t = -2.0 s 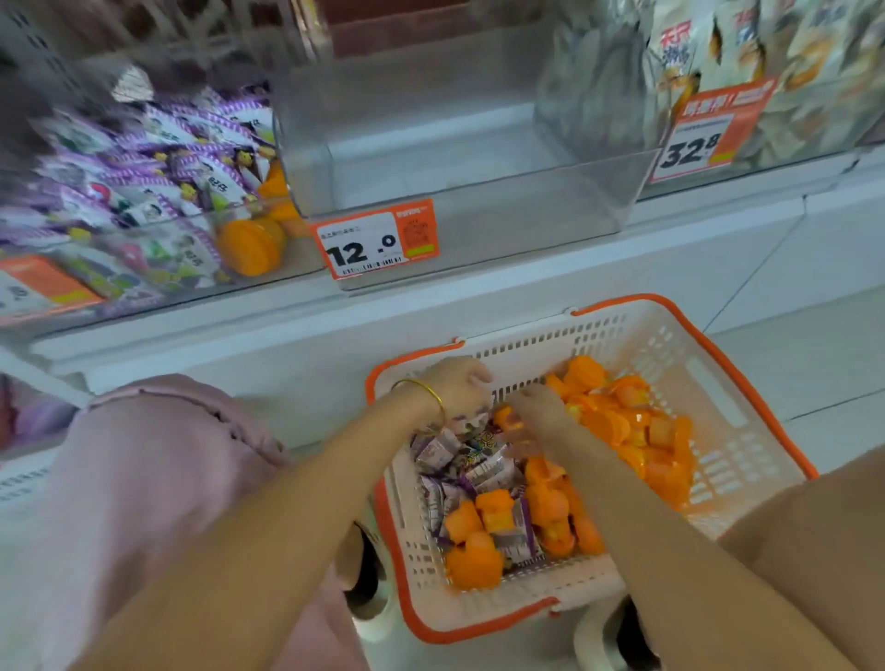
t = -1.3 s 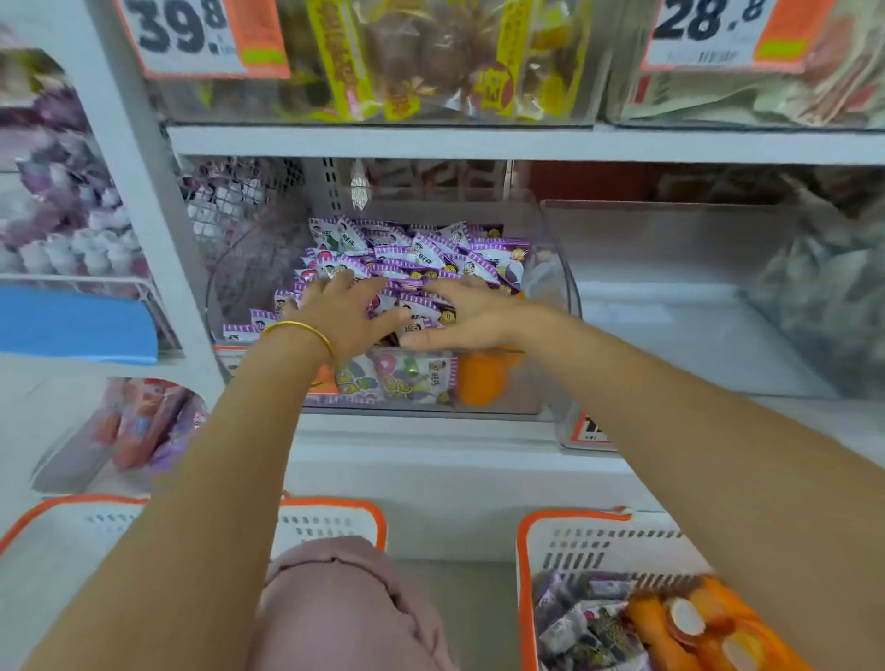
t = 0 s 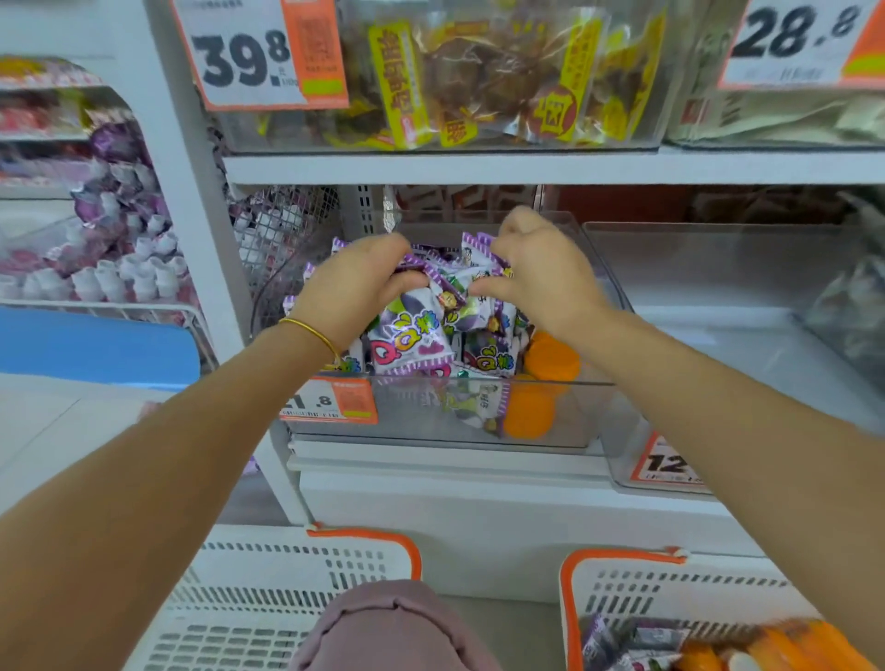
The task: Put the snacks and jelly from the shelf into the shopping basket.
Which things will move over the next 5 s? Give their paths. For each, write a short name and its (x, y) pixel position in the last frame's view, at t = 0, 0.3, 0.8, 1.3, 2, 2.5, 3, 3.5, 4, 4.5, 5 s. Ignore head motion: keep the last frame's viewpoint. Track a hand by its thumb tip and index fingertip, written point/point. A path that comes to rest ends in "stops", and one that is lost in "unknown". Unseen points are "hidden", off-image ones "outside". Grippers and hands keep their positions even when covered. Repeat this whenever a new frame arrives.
bunch of purple candy packets: (429, 315) (460, 303) (741, 574) outside outside hidden hidden hidden hidden hidden hidden
bunch of purple candy packets: hidden hidden (424, 341) (424, 341) (424, 341) (424, 341) (429, 344) (439, 315) (491, 327) (839, 661) outside
left hand: (427, 272)/(396, 269) (476, 270)/(444, 257) outside/(871, 579) outside/(755, 613) (402, 365)/(391, 281) (416, 353)/(417, 278) (404, 351)/(411, 312) (407, 274)/(414, 260) (475, 259)/(479, 260) outside outside
right hand: (465, 280)/(501, 264) (542, 282)/(595, 278) outside outside/(847, 661) (459, 378)/(481, 277) (453, 373)/(476, 296) (451, 363)/(461, 326) (469, 287)/(488, 268) (546, 298)/(574, 281) outside outside

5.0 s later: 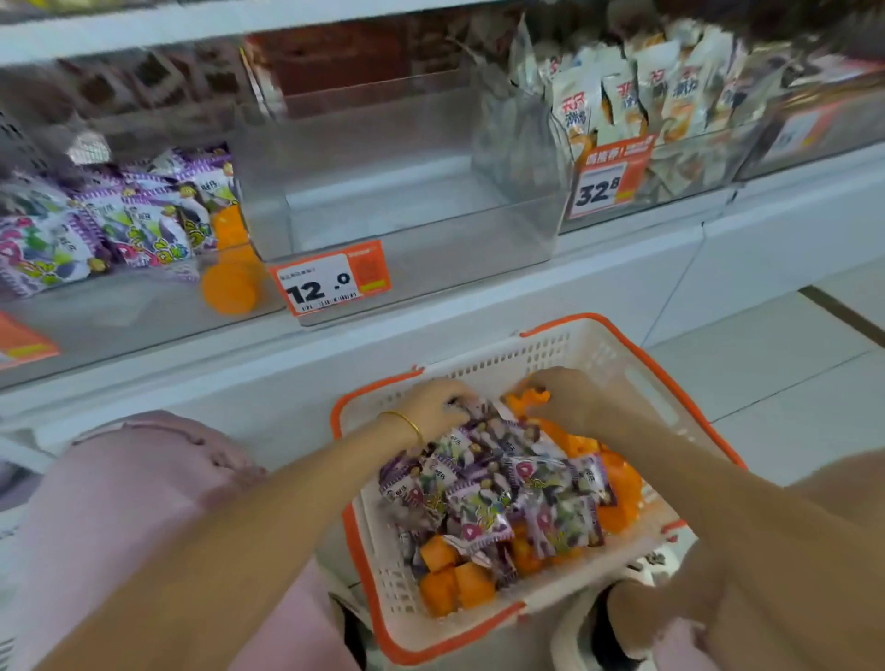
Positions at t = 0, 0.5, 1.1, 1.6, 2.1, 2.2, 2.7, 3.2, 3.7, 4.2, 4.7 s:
bunch of purple candy packets: (111, 228) (111, 228) (111, 228) (114, 226) (110, 228) (103, 227) outside outside (420, 353) (512, 457) (388, 432)
left hand: (470, 411)/(479, 395) (126, 198)/(132, 178) (75, 191)/(44, 169) (95, 213)/(81, 194) (95, 228)/(65, 222) (87, 217)/(70, 212) outside outside (388, 291)/(370, 305) (491, 417)/(480, 408) (339, 294)/(346, 307)
right hand: (520, 400)/(520, 381) (172, 181)/(151, 172) (131, 224)/(146, 149) (137, 223)/(162, 170) (129, 205)/(167, 180) (120, 193)/(161, 174) (37, 165)/(114, 169) outside/(69, 108) (461, 271)/(528, 289) (519, 407)/(542, 390) (384, 258)/(381, 244)

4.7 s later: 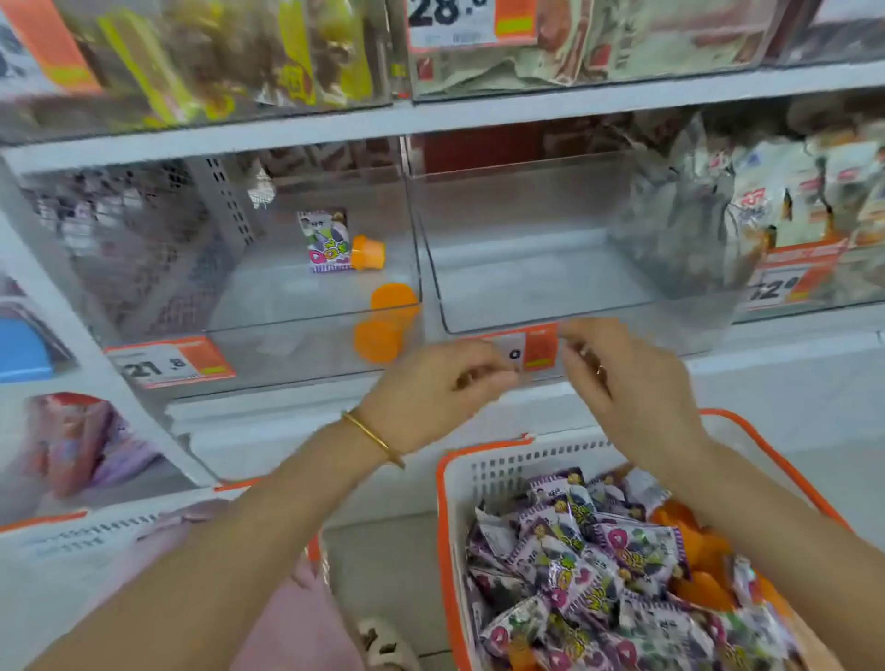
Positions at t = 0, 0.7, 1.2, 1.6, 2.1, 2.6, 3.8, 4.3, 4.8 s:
purple candy packet: (326, 241) (326, 241) (325, 227) (337, 302) (307, 331) (304, 332) (335, 266) (562, 500) (561, 496)
orange jelly cup: (366, 253) (366, 253) (368, 253) (367, 258) (358, 265) (349, 268) (302, 255) (555, 541) (581, 670)
pair of orange jelly cups: (384, 324) (384, 324) (368, 326) (367, 319) (373, 319) (375, 322) (418, 277) (619, 566) (593, 617)
left hand: (515, 376)/(512, 386) (350, 256)/(344, 202) (356, 261)/(357, 228) (369, 280)/(360, 238) (350, 278)/(346, 244) (355, 288)/(352, 261) (350, 266)/(302, 216) (592, 554)/(560, 516) (469, 531)/(452, 497)
right hand: (565, 347)/(555, 329) (355, 326)/(364, 298) (342, 338)/(350, 301) (341, 328)/(354, 287) (342, 325)/(360, 285) (343, 327)/(361, 288) (373, 348)/(386, 223) (581, 572)/(596, 496) (580, 542)/(584, 490)

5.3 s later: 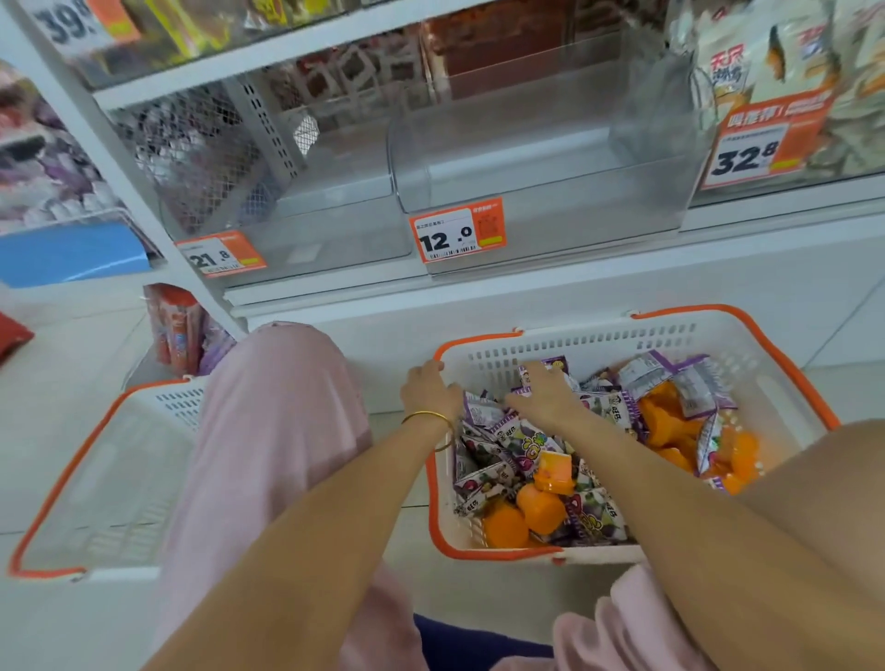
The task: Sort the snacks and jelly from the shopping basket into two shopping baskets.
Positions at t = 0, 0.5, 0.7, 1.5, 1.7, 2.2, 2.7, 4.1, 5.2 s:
bunch of purple candy packets: hidden hidden (455, 444) (455, 444) (455, 444) (463, 440) (349, 417) hidden (384, 499)
bunch of purple candy packets: hidden hidden hidden hidden hidden (535, 414) (535, 414) (572, 399) (394, 425)
left hand: (449, 381)/(439, 362) (326, 443)/(307, 432) (336, 437)/(334, 430) (440, 445)/(419, 418) (441, 447)/(420, 427) (438, 440)/(421, 419) (307, 350)/(310, 340) (573, 433)/(565, 368) (371, 409)/(357, 355)
right hand: (504, 393)/(522, 362) (481, 410)/(499, 384) (486, 421)/(499, 391) (485, 501)/(470, 424) (474, 497)/(464, 430) (489, 435)/(483, 412) (364, 410)/(388, 379) (567, 417)/(577, 394) (437, 384)/(446, 357)

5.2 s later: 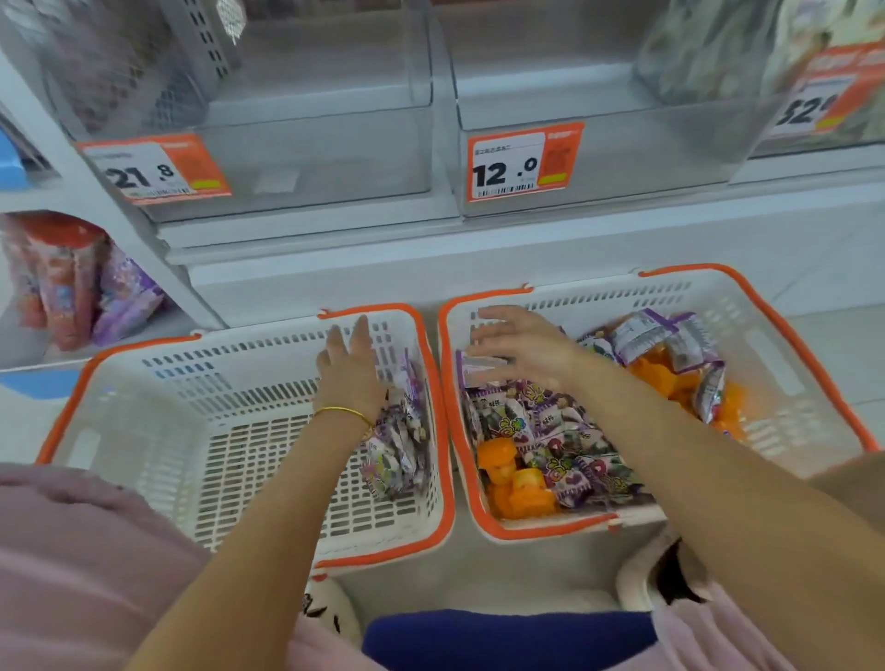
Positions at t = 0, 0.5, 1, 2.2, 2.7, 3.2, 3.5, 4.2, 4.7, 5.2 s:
small bunch of purple candy packets: hidden (500, 417) (500, 417) (511, 410) (514, 412) (535, 367) (512, 311) (334, 402) (334, 402) hidden
bunch of purple candy packets: hidden (560, 417) (560, 417) (551, 428) (544, 432) (562, 428) (549, 397) (395, 384) (345, 421) (345, 421)
left hand: (381, 380)/(359, 315) (465, 408)/(500, 391) (488, 411)/(493, 400) (476, 390)/(486, 394) (474, 445)/(489, 408) (498, 377)/(494, 368) (457, 341)/(453, 333) (300, 360)/(311, 381) (393, 316)/(395, 304) (513, 421)/(516, 354)
right hand: (474, 350)/(473, 317) (585, 464)/(585, 404) (579, 426)/(596, 410) (543, 385)/(574, 353) (545, 389)/(575, 354) (560, 381)/(574, 362) (565, 362)/(578, 350) (371, 337)/(374, 310) (464, 352)/(451, 341) (554, 428)/(570, 368)

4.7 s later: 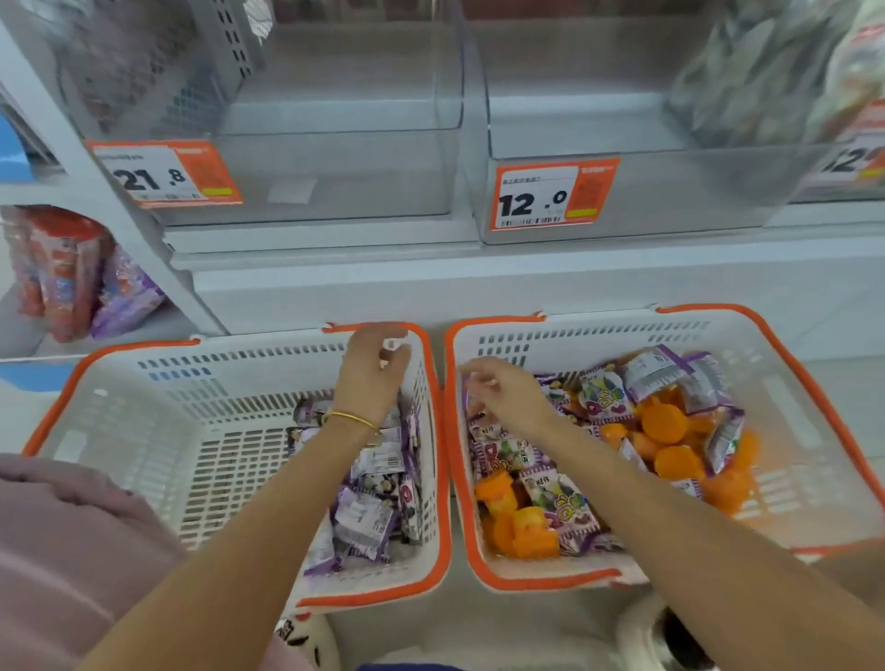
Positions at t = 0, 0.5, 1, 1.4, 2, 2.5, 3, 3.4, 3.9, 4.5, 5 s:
bunch of purple candy packets: (514, 450) (514, 450) (525, 467) (529, 469) (543, 422) (362, 385) (350, 435) stops
small bunch of purple candy packets: hidden hidden hidden hidden hidden hidden (515, 404) (515, 404) (515, 404) (531, 414) (448, 351)
purple candy packet: (604, 394) (604, 394) (604, 394) (604, 394) (604, 394) (604, 394) (604, 394) (604, 394) (604, 394) (594, 398) (556, 364)
left hand: (402, 340)/(404, 328) (517, 453)/(523, 382) (529, 465)/(520, 411) (527, 454)/(525, 417) (532, 391)/(539, 364) (330, 362)/(304, 317) (493, 389)/(497, 352) (529, 417)/(518, 369) (538, 416)/(521, 365) (532, 398)/(535, 384) (458, 349)/(437, 346)
right hand: (472, 382)/(460, 369) (559, 466)/(579, 401) (555, 488)/(565, 421) (555, 477)/(568, 432) (586, 399)/(593, 390) (394, 367)/(397, 346) (639, 399)/(633, 392) (649, 389)/(649, 357) (588, 405)/(623, 362) (604, 392)/(611, 378) (572, 368)/(570, 363)

